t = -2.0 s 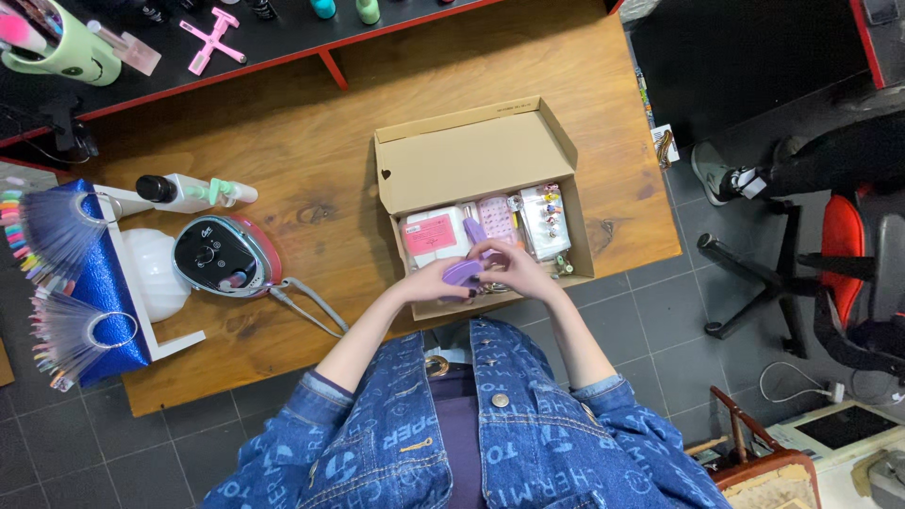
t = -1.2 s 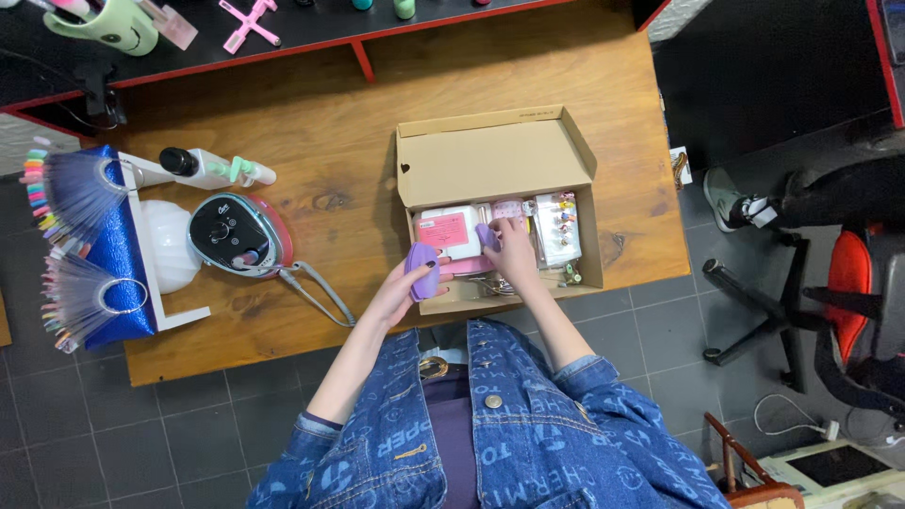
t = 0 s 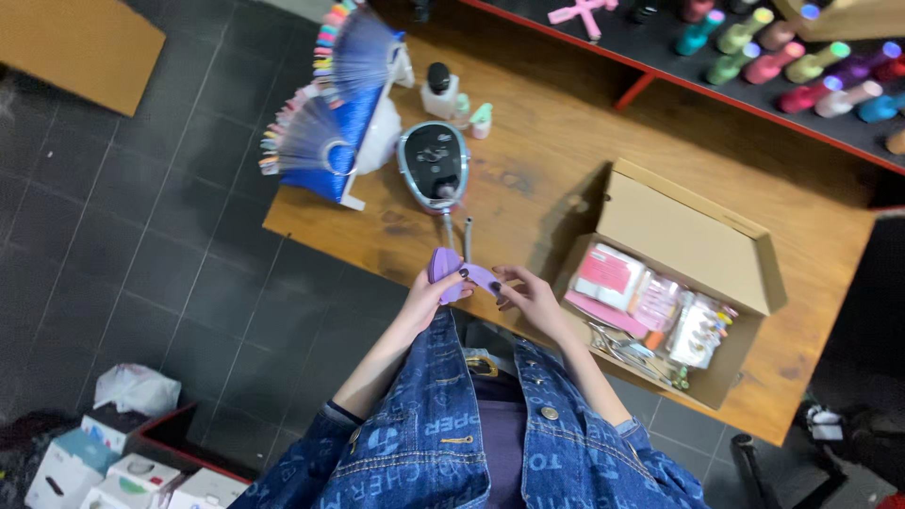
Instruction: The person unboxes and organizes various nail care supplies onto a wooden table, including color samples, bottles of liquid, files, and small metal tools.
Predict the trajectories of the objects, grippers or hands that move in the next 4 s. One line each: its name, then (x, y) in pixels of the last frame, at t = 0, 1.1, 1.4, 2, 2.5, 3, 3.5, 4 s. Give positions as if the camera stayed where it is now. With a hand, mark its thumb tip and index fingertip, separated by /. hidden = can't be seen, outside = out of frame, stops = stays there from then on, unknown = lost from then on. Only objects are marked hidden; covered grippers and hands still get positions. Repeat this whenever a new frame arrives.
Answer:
purple nail buffer: (481, 277) (499, 168) (495, 157) (495, 147) stops
purple nail buffer: hidden hidden hidden hidden (459, 152) (464, 183) (492, 177) (490, 170)
purple nail buffer: hidden hidden hidden hidden hidden (446, 175) (415, 160) (420, 166)
purple nail buffer: (444, 273) (390, 220) (394, 208) (408, 154) (432, 157) (435, 167) (403, 168) (406, 172)
left hand: (471, 272)/(463, 260) (403, 209)/(399, 210) (404, 195)/(398, 198) (421, 142)/(412, 142) (452, 157)/(445, 146) (459, 176)/(459, 161) (403, 140)/(411, 144) (411, 148)/(418, 147)
right hand: (498, 289)/(496, 272) (514, 171)/(520, 165) (509, 158)/(511, 153) (477, 158)/(474, 149) (460, 174)/(471, 162) (480, 171)/(478, 150) (504, 187)/(512, 185) (506, 180)/(519, 177)

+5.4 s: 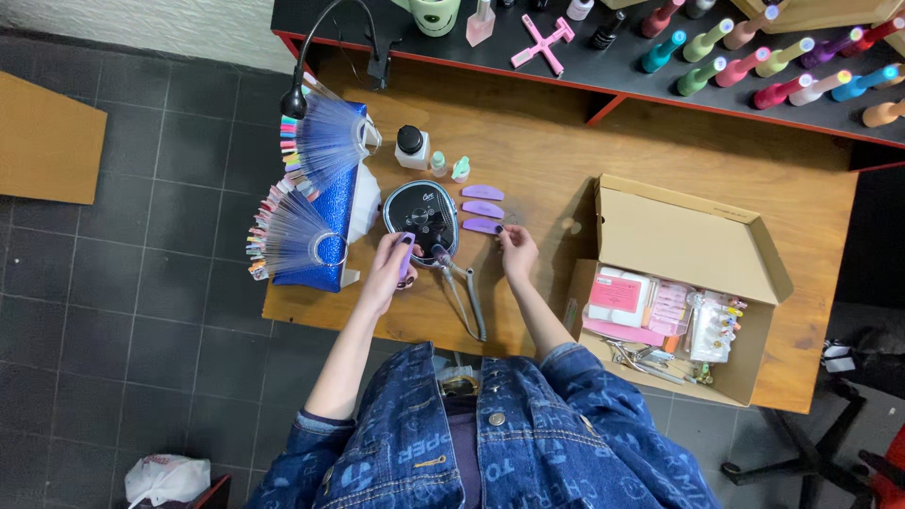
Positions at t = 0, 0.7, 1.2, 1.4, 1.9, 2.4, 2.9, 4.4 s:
purple nail buffer: (404, 256) (414, 244) (465, 249) (493, 236) (481, 244) (479, 244) (488, 240) (488, 240)
left hand: (408, 239)/(411, 238) (420, 240)/(423, 231) (451, 239)/(463, 236) (422, 248)/(435, 236) (404, 283)/(414, 281) (407, 292)/(416, 290) (446, 298)/(454, 298) (566, 316)/(577, 311)
right hand: (498, 230)/(504, 228) (506, 220)/(513, 216) (486, 246)/(483, 231) (514, 242)/(518, 230) (500, 249)/(504, 245) (500, 248)/(504, 245) (550, 268)/(555, 263) (665, 355)/(669, 336)

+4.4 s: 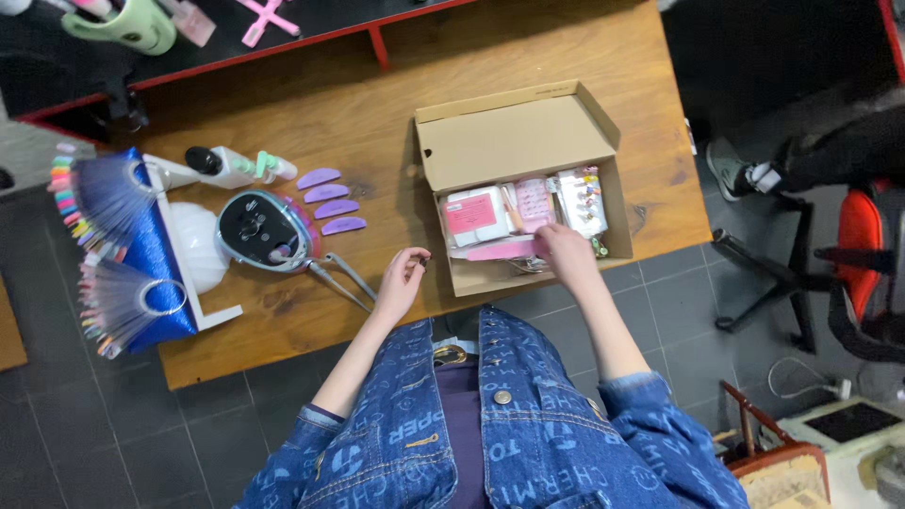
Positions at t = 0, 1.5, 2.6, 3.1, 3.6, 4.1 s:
long pink nail file: (502, 249) (379, 262) (378, 243) stops
square pack of wipes with pink label: (474, 215) (474, 215) (474, 215) (474, 215) (468, 220) (470, 249)
left hand: (420, 264)/(428, 255) (344, 302)/(348, 287) (345, 306)/(355, 297) (403, 285)/(412, 272) (441, 271)/(439, 238) (464, 255)/(448, 218)
right hand: (539, 256)/(535, 237) (388, 279)/(389, 263) (391, 275)/(395, 260) (480, 231)/(505, 220) (474, 226)/(499, 218) (483, 257)/(483, 232)

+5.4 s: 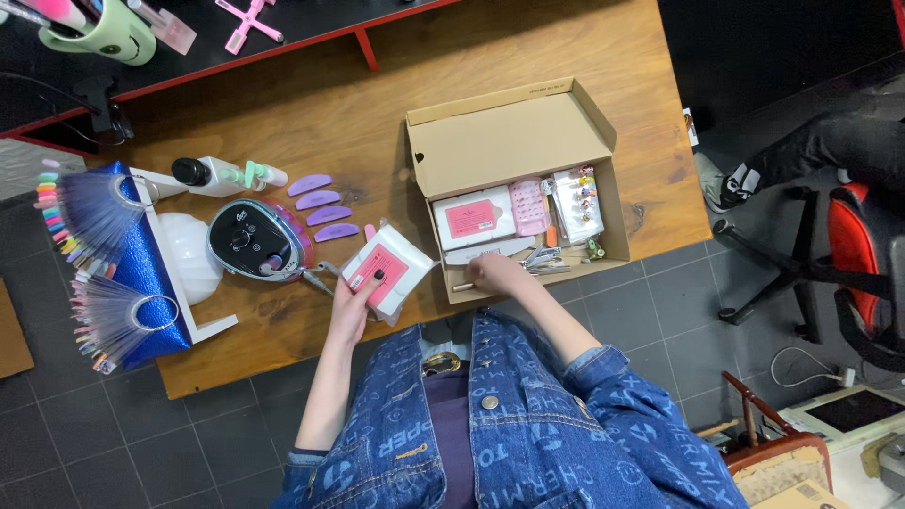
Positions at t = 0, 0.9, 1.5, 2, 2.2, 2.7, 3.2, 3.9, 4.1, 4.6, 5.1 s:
square pack of wipes with pink label: (385, 271) (371, 284) (377, 281) (372, 285) (366, 290) (307, 342) (191, 307) (167, 293) (159, 284) (193, 231) (224, 221)
rectangular pack of wipes with pink label: (472, 218) (472, 218) (469, 225) (462, 250) (409, 288) (313, 300) (309, 154) (239, 119) (248, 122) (111, 135) (111, 135)
left hand: (384, 275)/(364, 257) (370, 286)/(349, 272) (374, 291)/(352, 271) (364, 294)/(365, 273) (360, 292)/(369, 278) (288, 304)/(305, 293) (184, 322)/(176, 289) (152, 311)/(141, 287) (142, 300)/(130, 278) (157, 242)/(118, 205) (229, 251)/(172, 218)
right hand: (479, 281)/(470, 275) (503, 245)/(486, 196) (503, 248)/(489, 196) (497, 281)/(491, 212) (458, 316)/(443, 241) (369, 292)/(374, 246) (349, 151)/(363, 142) (274, 115)/(287, 110) (285, 121)/(308, 114) (204, 216)/(201, 188) (227, 233)/(243, 198)

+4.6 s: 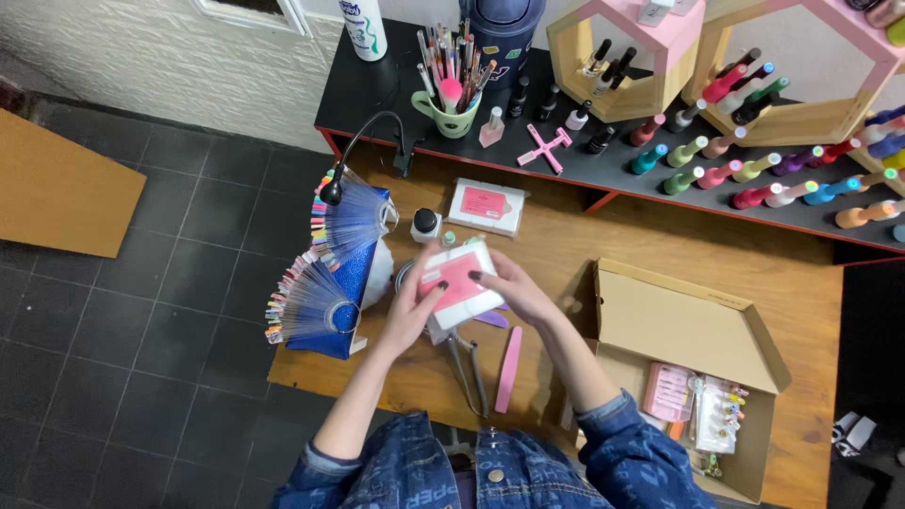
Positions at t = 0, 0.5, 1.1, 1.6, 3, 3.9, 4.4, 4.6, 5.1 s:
square pack of wipes with pink label: (458, 284) (475, 286) (493, 307) (511, 206) (487, 200) stops
left hand: (448, 287)/(437, 246) (473, 314)/(440, 263) (474, 321)/(459, 282) (421, 321)/(416, 299) (479, 393)/(487, 384) (599, 417)/(608, 404) (624, 411)/(625, 394) (623, 407)/(620, 386) (660, 403)/(624, 368)
right hand: (471, 277)/(468, 250) (479, 299)/(494, 274) (504, 311)/(505, 264) (517, 205)/(524, 198) (596, 394)/(600, 386) (654, 405)/(691, 401) (649, 405)/(688, 390) (650, 405)/(688, 388) (643, 423)/(675, 395)

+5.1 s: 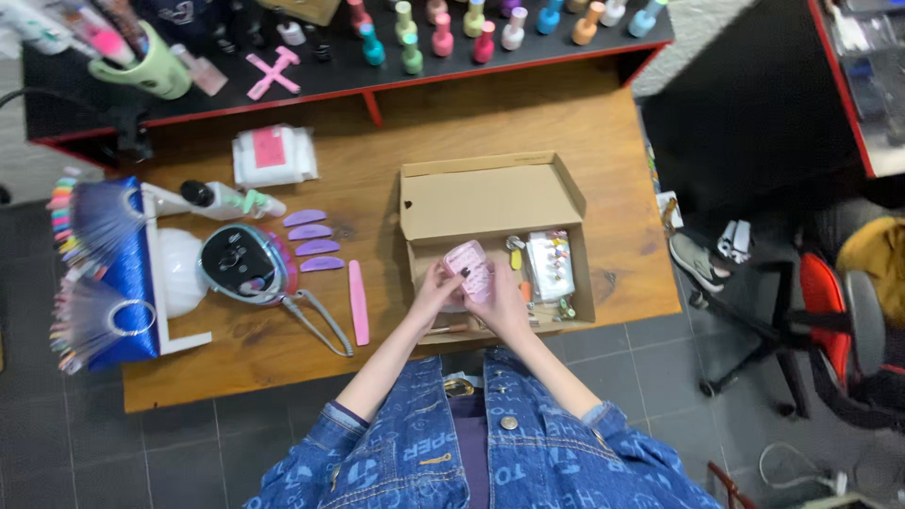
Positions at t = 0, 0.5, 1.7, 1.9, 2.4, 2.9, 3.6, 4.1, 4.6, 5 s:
long pink nail file: (358, 303) (358, 303) (358, 303) (358, 303) (358, 303) (351, 302) (334, 197) (337, 197) (329, 193) (329, 193)
pink plastic case: (471, 271) (397, 274) (337, 146) stops
left hand: (466, 275)/(443, 260) (384, 282)/(366, 265) (275, 315)/(280, 310) (272, 314)/(279, 309) (269, 319)/(273, 314) (268, 329)/(271, 324) (251, 335)/(255, 330) (244, 335)/(248, 331) (300, 324)/(304, 319) (352, 303)/(354, 298)
right hand: (463, 300)/(483, 264) (389, 308)/(408, 257) (314, 164)/(344, 145) (315, 166)/(349, 144) (341, 256)/(360, 238) (339, 310)/(358, 276) (331, 201)/(320, 196) (332, 196)/(321, 194) (368, 247)/(357, 234) (511, 285)/(515, 271)

